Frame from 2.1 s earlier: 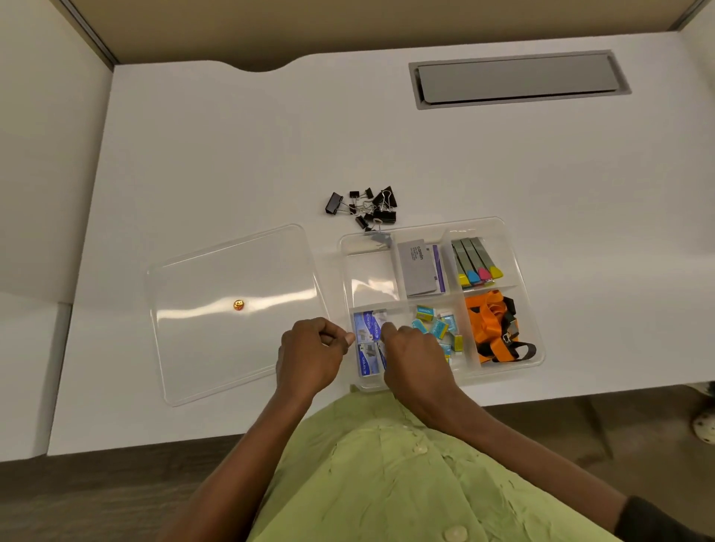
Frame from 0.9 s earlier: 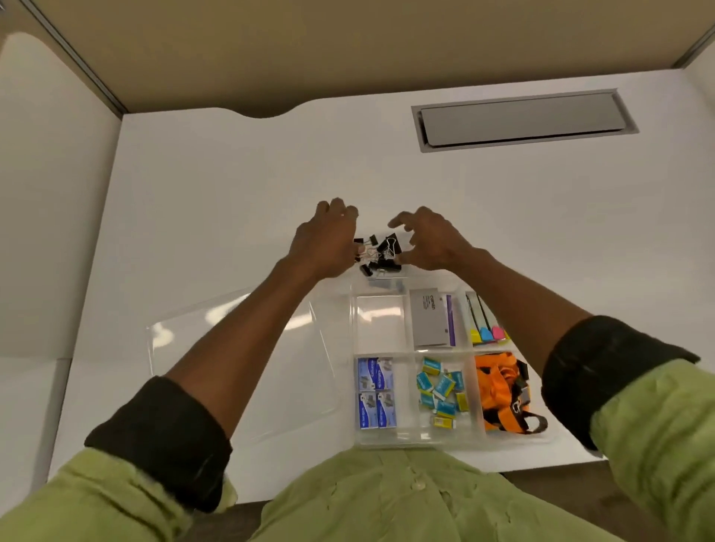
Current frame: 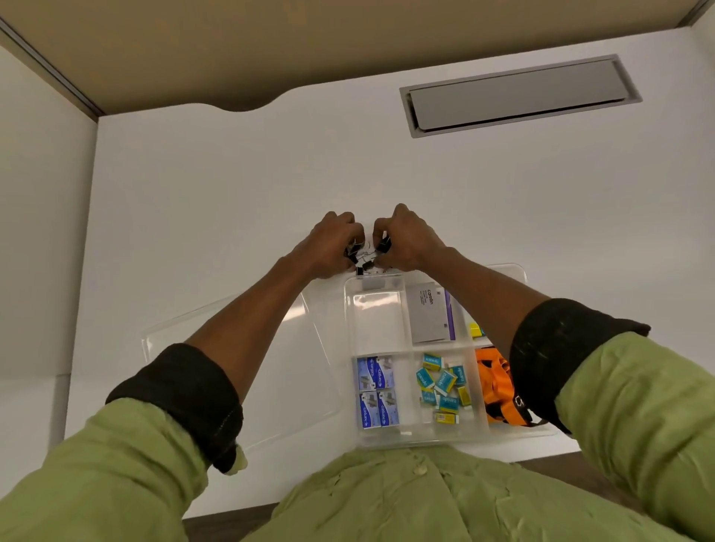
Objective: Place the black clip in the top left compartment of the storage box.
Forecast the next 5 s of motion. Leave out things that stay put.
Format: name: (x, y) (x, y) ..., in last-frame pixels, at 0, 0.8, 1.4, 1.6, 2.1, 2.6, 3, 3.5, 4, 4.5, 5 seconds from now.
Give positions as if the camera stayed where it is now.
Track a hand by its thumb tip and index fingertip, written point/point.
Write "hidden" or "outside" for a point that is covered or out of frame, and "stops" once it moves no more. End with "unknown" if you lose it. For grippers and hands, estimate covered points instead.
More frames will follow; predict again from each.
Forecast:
bunch of black binder clips: (353, 251) (332, 233) (352, 298) (370, 315) (353, 321) stops
bunch of black binder clips: (382, 245) (381, 243) (392, 276) (386, 309) (387, 335) stops
small black binder clip: hidden hidden (326, 253) (326, 253) (326, 253) (330, 256) (334, 258) (335, 257) (358, 319) hidden hidden
small black binder clip: hidden (368, 265) (368, 265) (368, 265) (368, 265) (371, 267) (373, 268) (375, 250) (380, 295) hidden hidden
left hand: (352, 266)/(357, 246) (341, 242)/(340, 238) (369, 296)/(372, 290) (371, 322)/(376, 315) (339, 262)/(329, 251) (344, 273)/(334, 244) (333, 261)/(330, 258) (345, 262)/(338, 254) (359, 322)/(365, 320) (355, 266)/(335, 254) (356, 276)/(350, 258)
right hand: (379, 264)/(379, 245) (382, 258)/(378, 238) (379, 289)/(380, 276) (379, 319)/(378, 292) (370, 250)/(393, 243) (364, 264)/(373, 251) (365, 260)/(375, 243) (370, 249)/(381, 235) (377, 303)/(384, 299) (393, 256)/(391, 247) (386, 264)/(383, 262)

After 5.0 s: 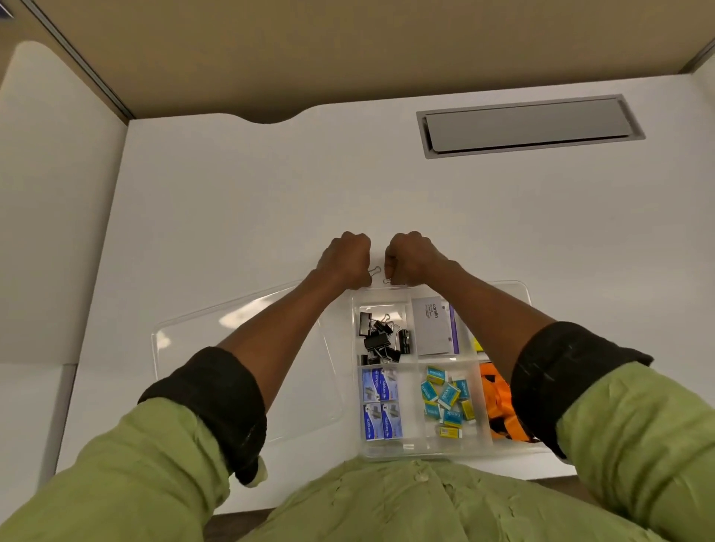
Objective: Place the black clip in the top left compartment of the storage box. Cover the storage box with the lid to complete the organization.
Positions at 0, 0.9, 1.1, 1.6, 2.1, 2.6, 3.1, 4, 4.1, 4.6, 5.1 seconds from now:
clear plastic lid with orange sticker: (274, 378) (274, 378) (274, 378) (274, 378) (274, 378) (274, 378) (221, 404) (321, 402) (367, 397) (484, 389) (495, 387)
left hand: (366, 285)/(361, 268) (362, 327)/(343, 321) (360, 334)/(348, 340) (354, 336)/(351, 342) (287, 338)/(282, 351) (218, 388)/(170, 393) (206, 381)/(148, 404) (266, 354)/(223, 358) (299, 355)/(256, 350) (421, 392)/(370, 362) (432, 387)/(361, 353)
right hand: (396, 275)/(392, 273) (411, 340)/(397, 325) (402, 348)/(386, 329) (382, 345)/(374, 344) (369, 341)/(360, 338) (285, 394)/(306, 327) (258, 397)/(299, 345) (367, 392)/(406, 330) (402, 388)/(442, 333) (506, 410)/(540, 360) (511, 397)/(542, 348)

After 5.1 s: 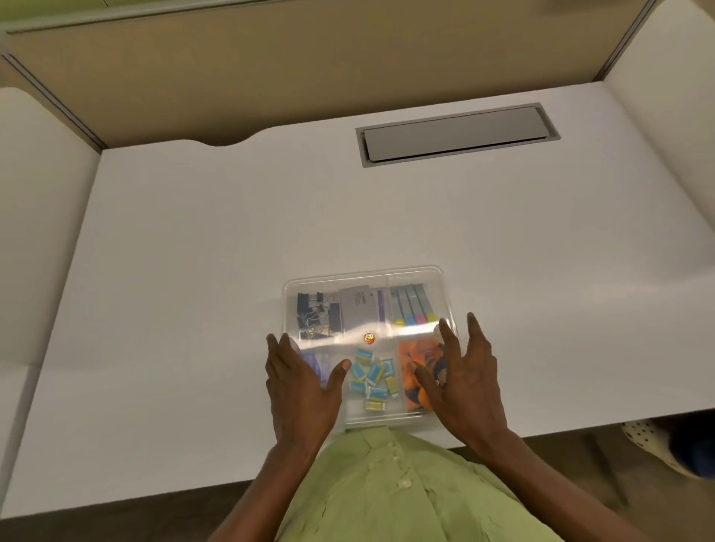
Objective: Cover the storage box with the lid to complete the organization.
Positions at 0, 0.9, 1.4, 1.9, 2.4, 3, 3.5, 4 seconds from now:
left hand: (347, 360)/(287, 334) (353, 375)/(284, 337) (349, 372)/(283, 337) (349, 371)/(283, 336) (344, 335)/(289, 293) (355, 338)/(301, 284) (353, 336)/(301, 284) (342, 343)/(296, 300)
right hand: (417, 365)/(446, 320) (383, 324)/(410, 270) (384, 365)/(418, 305) (383, 373)/(419, 312) (378, 335)/(414, 275) (376, 323)/(407, 265) stops

